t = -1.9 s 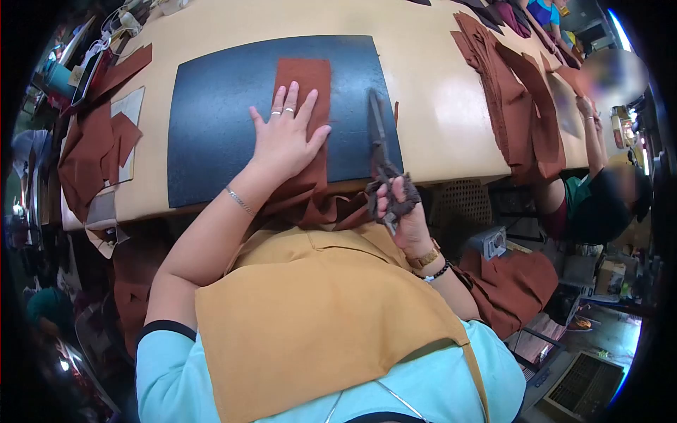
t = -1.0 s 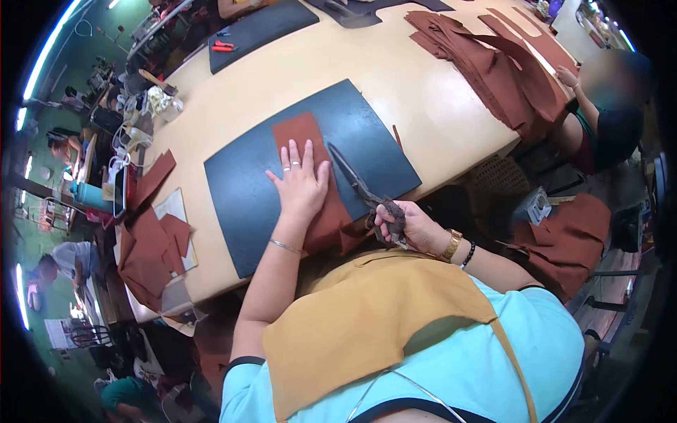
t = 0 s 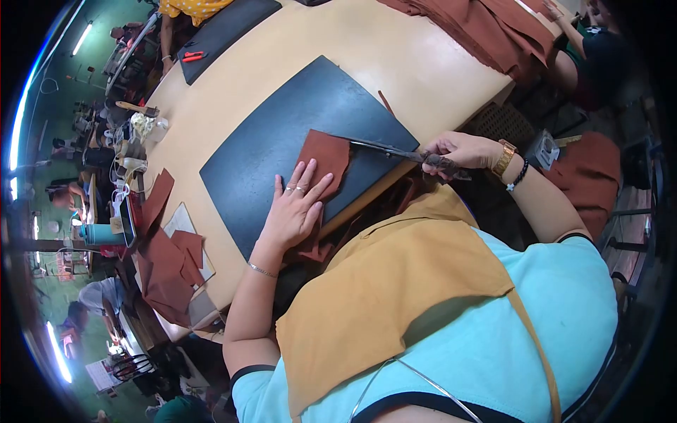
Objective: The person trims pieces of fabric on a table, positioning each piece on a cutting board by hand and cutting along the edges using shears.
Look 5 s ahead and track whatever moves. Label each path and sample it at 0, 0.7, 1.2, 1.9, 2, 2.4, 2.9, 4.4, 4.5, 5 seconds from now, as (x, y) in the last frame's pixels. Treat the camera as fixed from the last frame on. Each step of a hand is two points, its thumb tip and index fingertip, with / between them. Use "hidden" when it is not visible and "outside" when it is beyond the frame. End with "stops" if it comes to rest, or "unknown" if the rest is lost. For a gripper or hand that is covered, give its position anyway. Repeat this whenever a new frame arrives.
large metal shears with wrapped handles: (410, 155) (414, 156) (408, 156) (405, 154) (404, 153) (396, 152) (389, 141) (398, 64) (398, 63) (404, 56)
rust-brown fabric panel: hidden hidden (321, 186) (328, 185) (329, 185) (329, 184) (329, 183) (259, 202) (206, 216) (164, 225)
right hand: (424, 170)/(429, 175) (435, 174)/(446, 174) (429, 175)/(437, 176) (426, 172)/(435, 175) (422, 170)/(433, 173) (416, 169)/(427, 172) (407, 151)/(417, 153) (411, 89)/(413, 90) (411, 89)/(414, 91) (416, 77)/(422, 71)

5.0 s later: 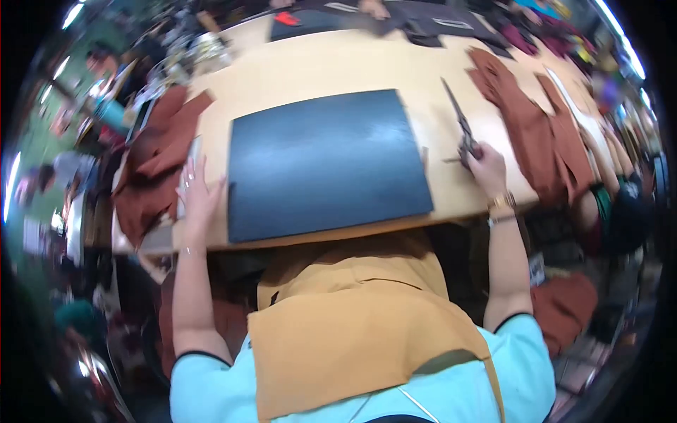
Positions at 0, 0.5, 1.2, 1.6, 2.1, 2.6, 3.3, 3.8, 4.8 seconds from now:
rust-brown U-shaped fabric panel: hidden hidden hidden hidden hidden hidden hidden (583, 305) (308, 155)
rust-brown fabric panel: hidden hidden hidden hidden hidden hidden hidden (596, 280) (361, 111)
right hand: (465, 151)/(472, 149) (438, 148)/(449, 134) (499, 263)/(501, 259) (544, 316)/(559, 312) (561, 313)/(565, 314) (557, 325)/(557, 326) (533, 326)/(555, 319) (603, 260)/(600, 253) (383, 194)/(374, 182)

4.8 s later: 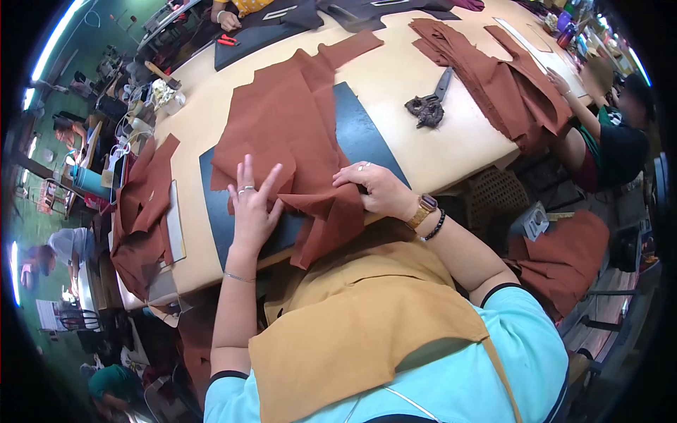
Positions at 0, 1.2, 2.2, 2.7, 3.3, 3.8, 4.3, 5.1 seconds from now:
large metal shears with wrapped handles: (435, 100) (435, 100) (435, 100) (436, 98) (443, 98) (446, 102) (442, 177) (408, 209)
rust-brown U-shaped fabric panel: (270, 174) (278, 165) (254, 200) (272, 161) (255, 195) (242, 188) (238, 183) (234, 194)
rust-brown fabric panel: (296, 122) (483, 53) (476, 78) stops
left hand: (279, 201)/(275, 168) (287, 239)/(280, 232) (273, 242)/(258, 199) (293, 165)/(264, 136) (239, 232)/(229, 181) (338, 166)/(328, 130) (322, 160)/(333, 144) (315, 189)/(329, 173)
right hand: (352, 191)/(339, 182) (546, 65)/(550, 62) (404, 118)/(407, 109) (413, 120)/(416, 114) (434, 117)/(444, 113) (441, 118)/(457, 113) (460, 190)/(454, 200) (421, 224)/(418, 232)

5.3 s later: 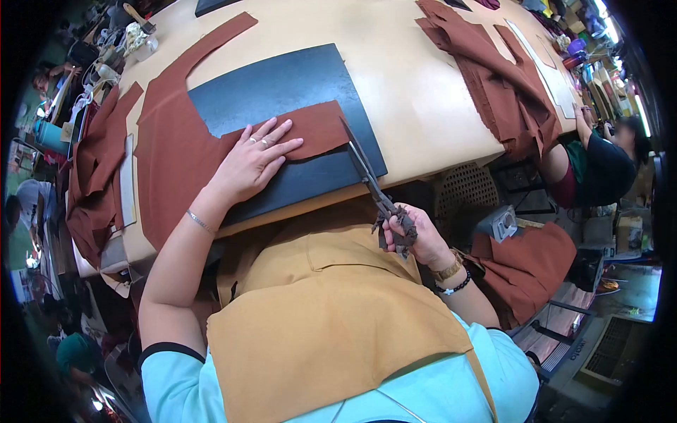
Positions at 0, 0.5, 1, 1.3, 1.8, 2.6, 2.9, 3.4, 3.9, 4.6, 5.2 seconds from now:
large metal shears with wrapped handles: (380, 196) (376, 196) (376, 194) (375, 193) (370, 184) (430, 163) (411, 153) (394, 181) (375, 198) (356, 219) (362, 221)
rust-brown U-shaped fabric panel: (188, 159) (185, 160) (185, 158) (184, 158) (184, 161) (178, 155) (260, 105) (243, 78) (227, 96) (227, 107) (224, 98)
left hand: (279, 158)/(297, 141) (279, 160)/(298, 144) (281, 161)/(300, 147) (281, 161)/(300, 147) (281, 164)/(302, 149) (207, 157)/(183, 141) (306, 149)/(302, 109) (226, 140)/(202, 86) (287, 223)/(296, 198) (291, 236)/(285, 186) (244, 166)/(225, 123)
right hand: (389, 217)/(386, 223) (384, 221)/(383, 226) (382, 217)/(383, 222) (378, 214)/(379, 220) (374, 203)/(372, 208) (452, 178)/(425, 188) (426, 176)/(405, 189) (413, 209)/(406, 218) (401, 222)/(402, 232) (388, 235)/(389, 246) (405, 230)/(400, 248)

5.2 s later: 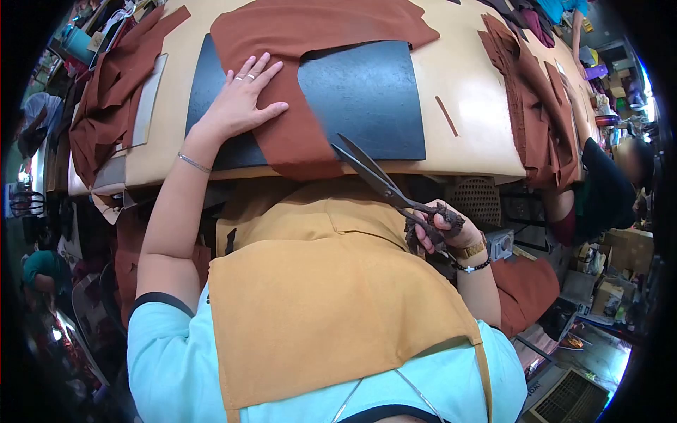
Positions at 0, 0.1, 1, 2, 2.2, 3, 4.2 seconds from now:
large metal shears with wrapped handles: (399, 198) (397, 197) (377, 181) (376, 178) (376, 177) (373, 173) (380, 171)
rust-brown U-shaped fabric panel: (291, 37) (292, 36) hidden (312, 47) (309, 47) hidden (310, 44)
right hand: (438, 217)/(424, 235) (435, 216)/(420, 233) (399, 199)/(395, 215) (392, 202)/(394, 213) (391, 198)/(394, 213) (385, 195)/(387, 209) (390, 191)/(391, 208)

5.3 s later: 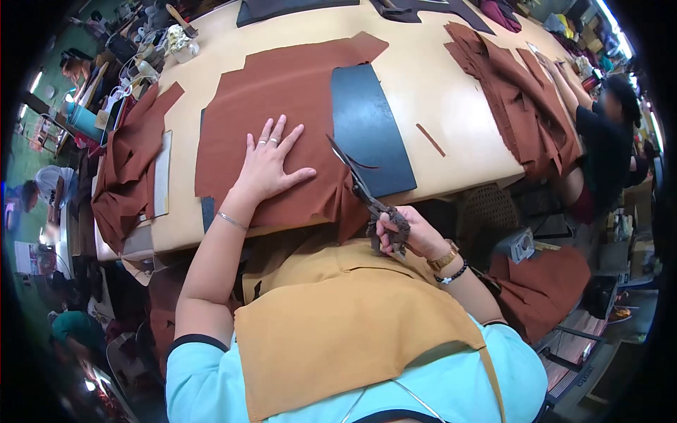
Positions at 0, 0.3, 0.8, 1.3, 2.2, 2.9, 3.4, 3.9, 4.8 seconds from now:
rust-brown U-shaped fabric panel: (277, 122) hidden hidden hidden (279, 148) (281, 152) hidden hidden (294, 151)

